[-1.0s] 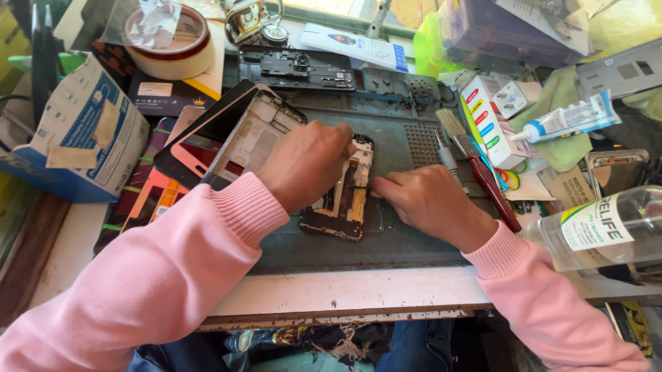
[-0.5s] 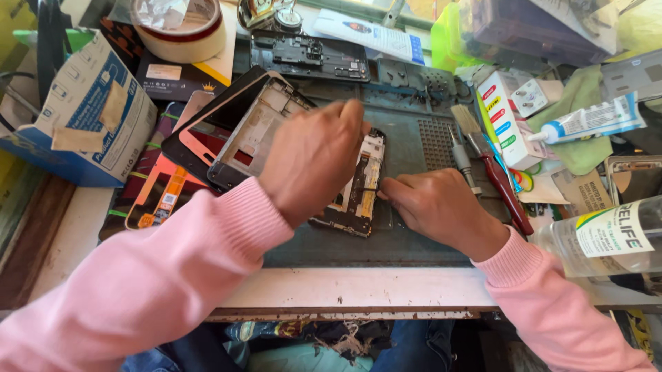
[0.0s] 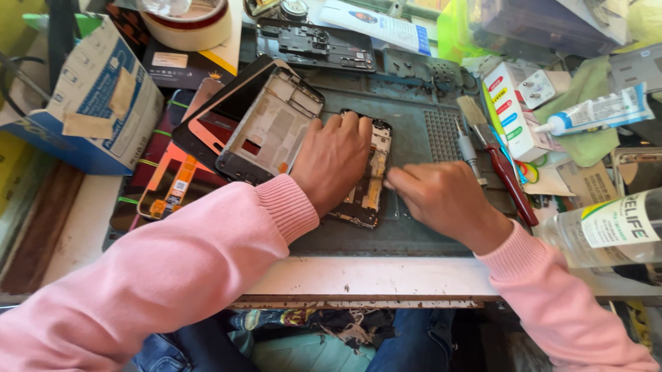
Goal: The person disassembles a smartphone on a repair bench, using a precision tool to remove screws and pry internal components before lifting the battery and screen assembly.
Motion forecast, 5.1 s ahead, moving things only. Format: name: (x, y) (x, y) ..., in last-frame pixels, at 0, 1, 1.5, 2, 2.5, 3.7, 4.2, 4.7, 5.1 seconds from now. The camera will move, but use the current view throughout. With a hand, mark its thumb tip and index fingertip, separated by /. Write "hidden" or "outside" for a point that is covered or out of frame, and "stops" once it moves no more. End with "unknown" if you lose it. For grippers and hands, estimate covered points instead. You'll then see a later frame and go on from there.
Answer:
thin dark metal precision tool: hidden hidden (409, 165) (419, 175) (422, 185) (457, 130) (453, 132) (454, 125) (457, 118)
left hand: (358, 143)/(357, 138) (352, 145)/(357, 137) (381, 168)/(384, 160) (390, 170)/(399, 159) (395, 176)/(404, 167) (397, 215)/(423, 196) (411, 220)/(414, 214) (398, 231)/(395, 224) (402, 226)/(398, 222)
right hand: (390, 188)/(403, 187) (408, 188)/(413, 184) (409, 173)/(421, 173) (423, 182)/(428, 188) (434, 194)/(429, 203) (473, 135)/(451, 156) (470, 134)/(446, 161) (466, 133)/(443, 154) (464, 130)/(443, 148)

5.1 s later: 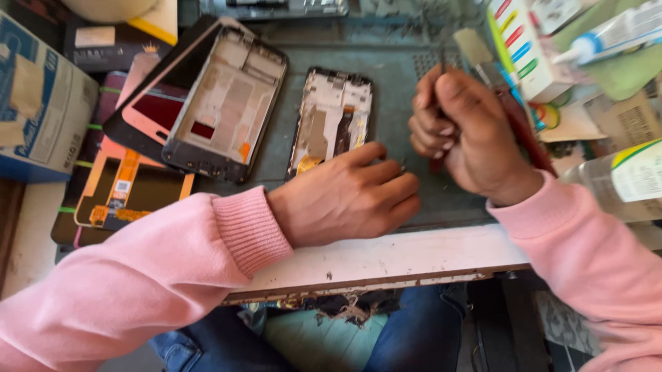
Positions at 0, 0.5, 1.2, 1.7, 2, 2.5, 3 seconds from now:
thin dark metal precision tool: (443, 66) (436, 80) (432, 85) (432, 85) (419, 98) (431, 104) (439, 88)
left hand: (390, 206)/(384, 203) (388, 215)/(381, 211) (386, 213)/(382, 208) (385, 216)/(377, 211) (382, 219)/(370, 216) (384, 221)/(369, 217) (319, 17)/(291, 41)
right hand: (453, 81)/(429, 107) (441, 93)/(423, 122) (437, 100)/(419, 124) (435, 103)/(419, 124) (416, 125)/(406, 127) (424, 125)/(408, 127) (438, 104)/(412, 86)

